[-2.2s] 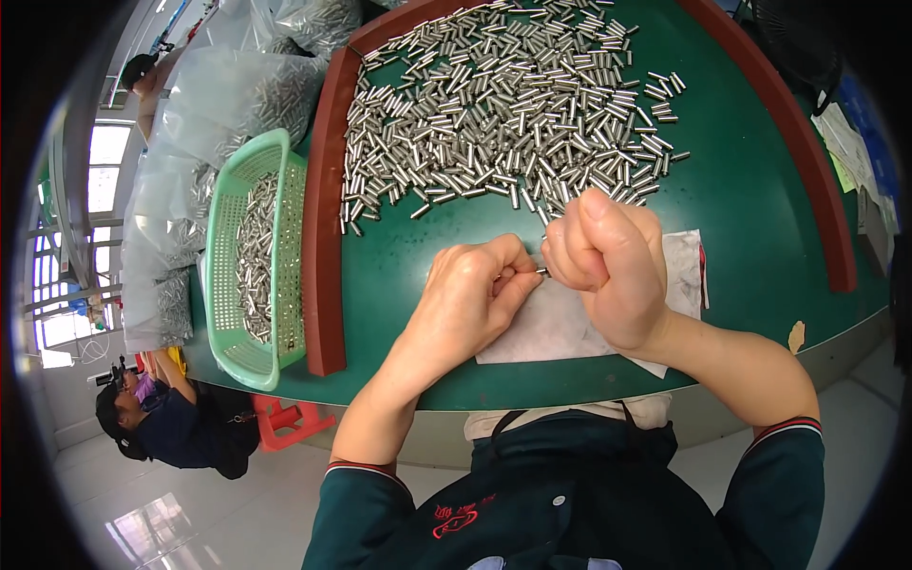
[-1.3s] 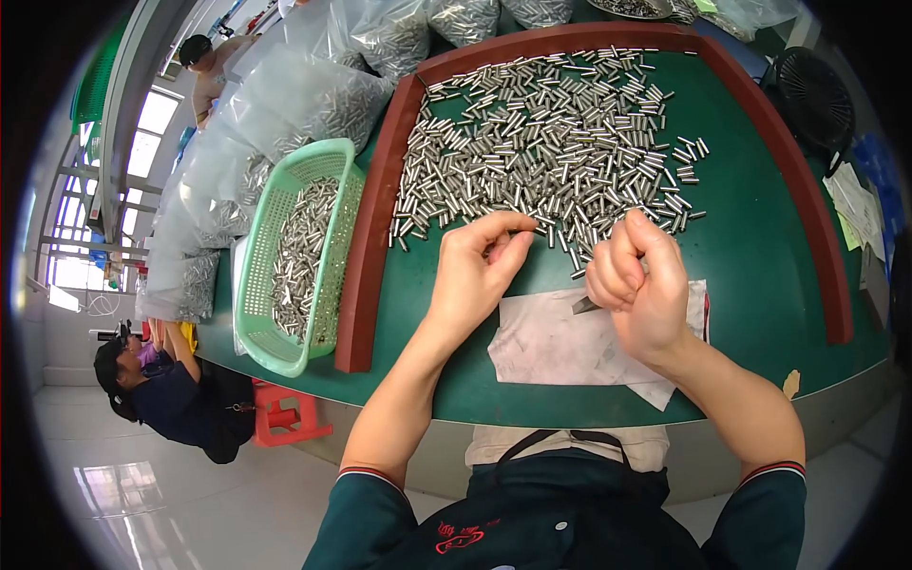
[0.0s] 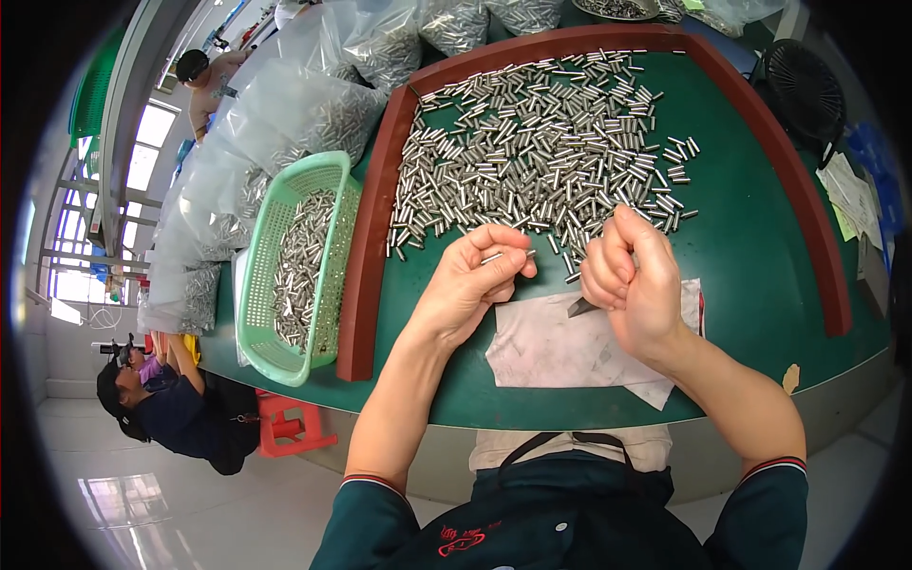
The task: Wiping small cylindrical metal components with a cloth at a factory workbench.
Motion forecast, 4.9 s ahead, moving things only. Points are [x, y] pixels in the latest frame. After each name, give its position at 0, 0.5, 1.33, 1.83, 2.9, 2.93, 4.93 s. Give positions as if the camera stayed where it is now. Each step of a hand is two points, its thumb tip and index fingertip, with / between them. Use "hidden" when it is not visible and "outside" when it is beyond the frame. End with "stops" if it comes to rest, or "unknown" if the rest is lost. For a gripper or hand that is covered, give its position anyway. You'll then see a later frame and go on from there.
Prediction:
small steel pin: [529, 254] [523, 251] [560, 310] [562, 312] [530, 269] [530, 269] hidden
small steel pin: [553, 244] [553, 244] [553, 244] [553, 244] [553, 244] [553, 244] [536, 262]
left hand: [517, 254]/[524, 243] [511, 244]/[531, 244] [546, 319]/[535, 316] [545, 321]/[536, 320] [519, 265]/[536, 258] [518, 263]/[535, 256] [525, 262]/[541, 263]
right hand: [617, 210]/[630, 273] [618, 208]/[630, 271] [628, 218]/[634, 289] [628, 227]/[630, 300] [615, 226]/[624, 291] [615, 225]/[624, 289] unknown

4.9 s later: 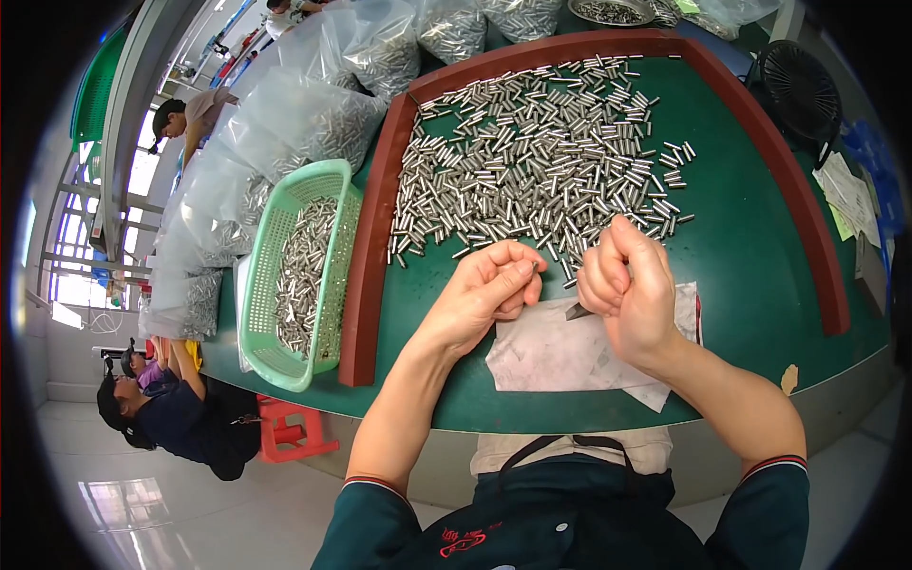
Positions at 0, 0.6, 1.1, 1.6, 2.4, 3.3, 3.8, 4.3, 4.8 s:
small steel pin: [534, 266] [556, 311] [556, 311] [556, 309] [521, 265] hidden hidden hidden hidden
small steel pin: [484, 244] [484, 244] [484, 244] [484, 244] hidden hidden [480, 251] [556, 309] [556, 311]
left hand: [524, 267]/[540, 268] [545, 318]/[534, 313] [543, 319]/[533, 316] [546, 317]/[535, 312] [513, 260]/[530, 257] [477, 248]/[472, 247] [476, 260]/[467, 254] [544, 315]/[534, 315] [544, 317]/[534, 315]

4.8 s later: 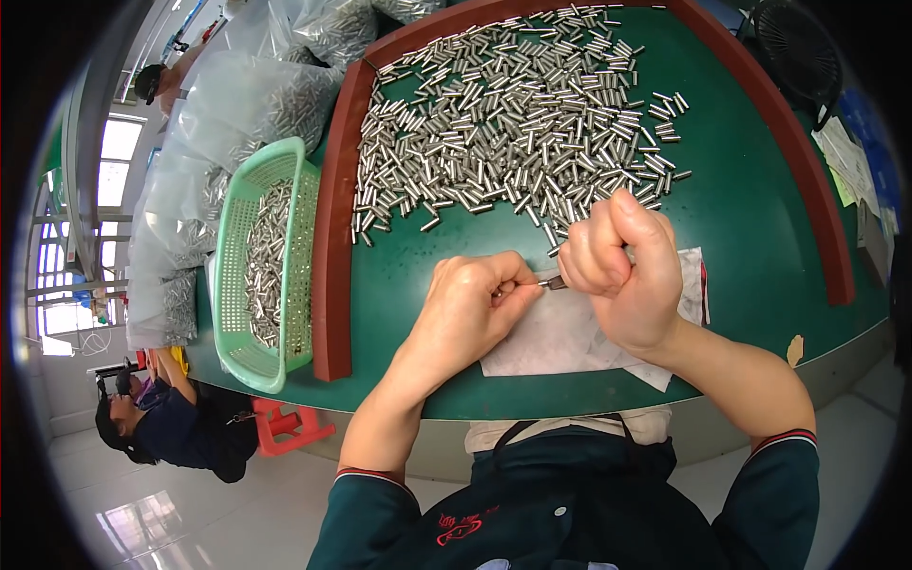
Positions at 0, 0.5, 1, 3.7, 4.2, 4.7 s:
small steel pin: [542, 284] [544, 282] [495, 234] hidden hidden hidden
small steel pin: [429, 225] [429, 225] [429, 225] [482, 228] [472, 223] hidden
left hand: [528, 291]/[517, 289] [530, 291]/[520, 289] [483, 232]/[498, 228] [470, 220]/[487, 224] [448, 206]/[473, 218] [425, 199]/[425, 207]
right hand: [611, 195]/[624, 272] [583, 212]/[600, 281] [613, 188]/[622, 263] [612, 172]/[625, 247] stops

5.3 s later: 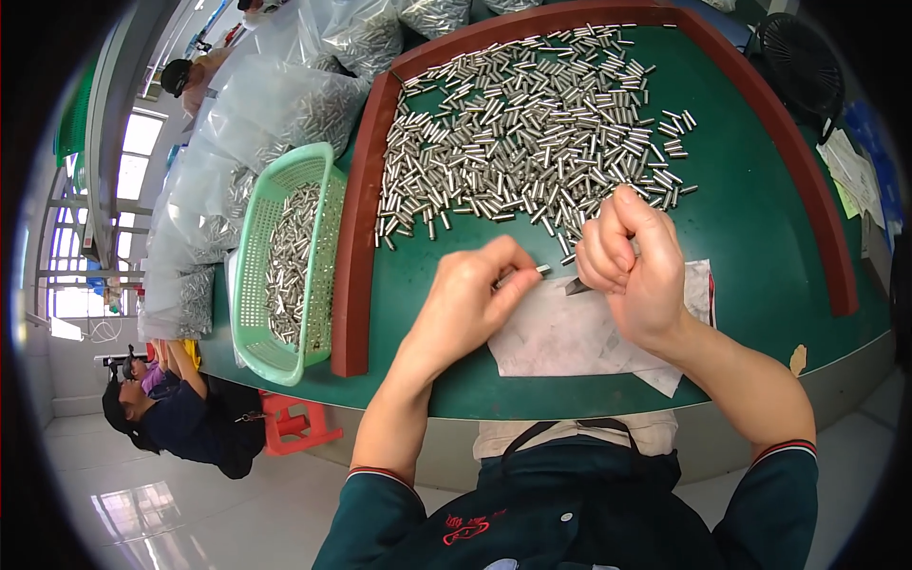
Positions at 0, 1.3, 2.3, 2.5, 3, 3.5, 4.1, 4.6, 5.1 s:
small steel pin: [542, 269] [557, 289] [488, 237] hidden hidden hidden hidden hidden hidden
small steel pin: hidden hidden hidden hidden [527, 250] [554, 288] [554, 290] [547, 278] [500, 233]
left hand: [523, 274]/[513, 271] [543, 295]/[530, 294] [480, 221]/[503, 225] [453, 206]/[474, 241] [511, 259]/[506, 254] [536, 295]/[525, 292] [538, 295]/[527, 295] [535, 283]/[525, 284] [489, 237]/[512, 225]
right hand: [622, 189]/[630, 261] [598, 220]/[611, 289] unknown

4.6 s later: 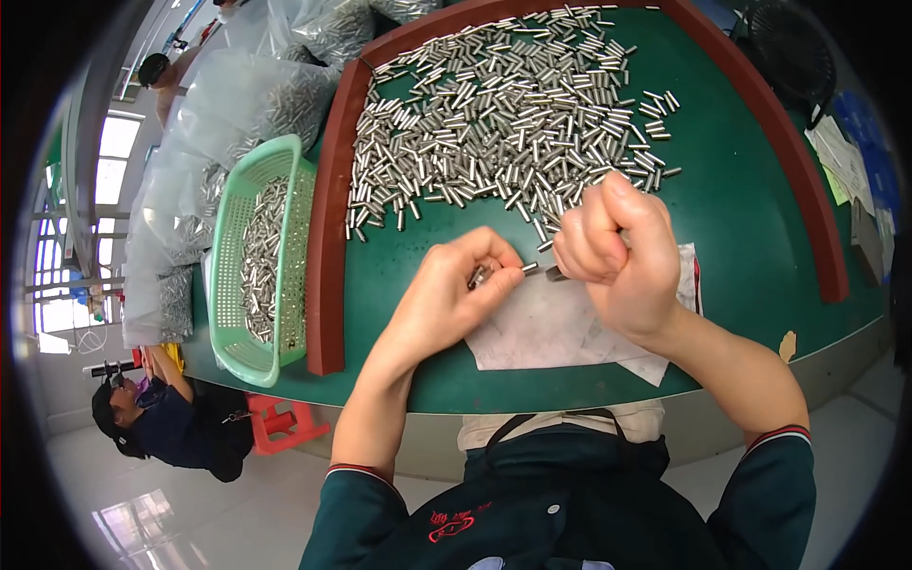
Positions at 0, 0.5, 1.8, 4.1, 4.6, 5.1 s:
dark metal scraper blade: [556, 274] [557, 282] [549, 293] [566, 273] stops
small steel pin: [529, 268] [478, 223] hidden hidden hidden hidden
small steel pin: hidden hidden hidden [504, 232] [548, 279] [546, 278]
left hand: [517, 274]/[506, 275] [467, 227]/[491, 214] [228, 197]/[219, 188] [494, 232]/[508, 224] [530, 280]/[531, 272] [528, 285]/[524, 280]
right hand: [610, 172]/[624, 257] [600, 184]/[614, 258] [590, 193]/[606, 266] [610, 172]/[617, 246] [612, 171]/[618, 251] [609, 188]/[621, 261]

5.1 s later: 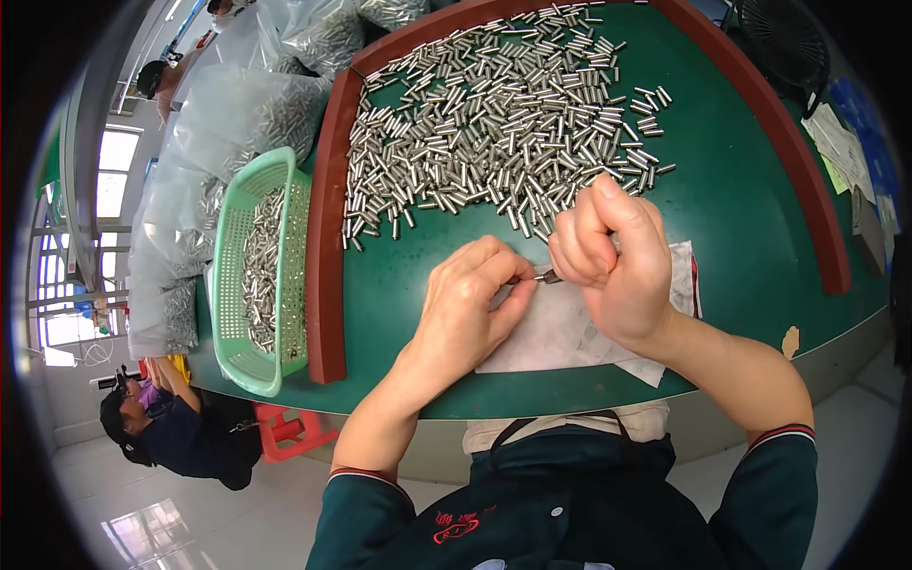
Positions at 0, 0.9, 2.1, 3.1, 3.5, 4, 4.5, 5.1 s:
small steel pin: hidden hidden hidden hidden [509, 224] [499, 228] [490, 228] hidden
left hand: [521, 285]/[516, 281] [523, 285]/[519, 281] [525, 281]/[523, 275] [446, 206]/[462, 226] [496, 232]/[493, 224] [492, 231]/[495, 225] [481, 226]/[501, 221] [491, 213]/[482, 211]
right hand: [595, 184]/[611, 258] [604, 179]/[613, 264] [578, 209]/[596, 280] [592, 180]/[604, 254] stops

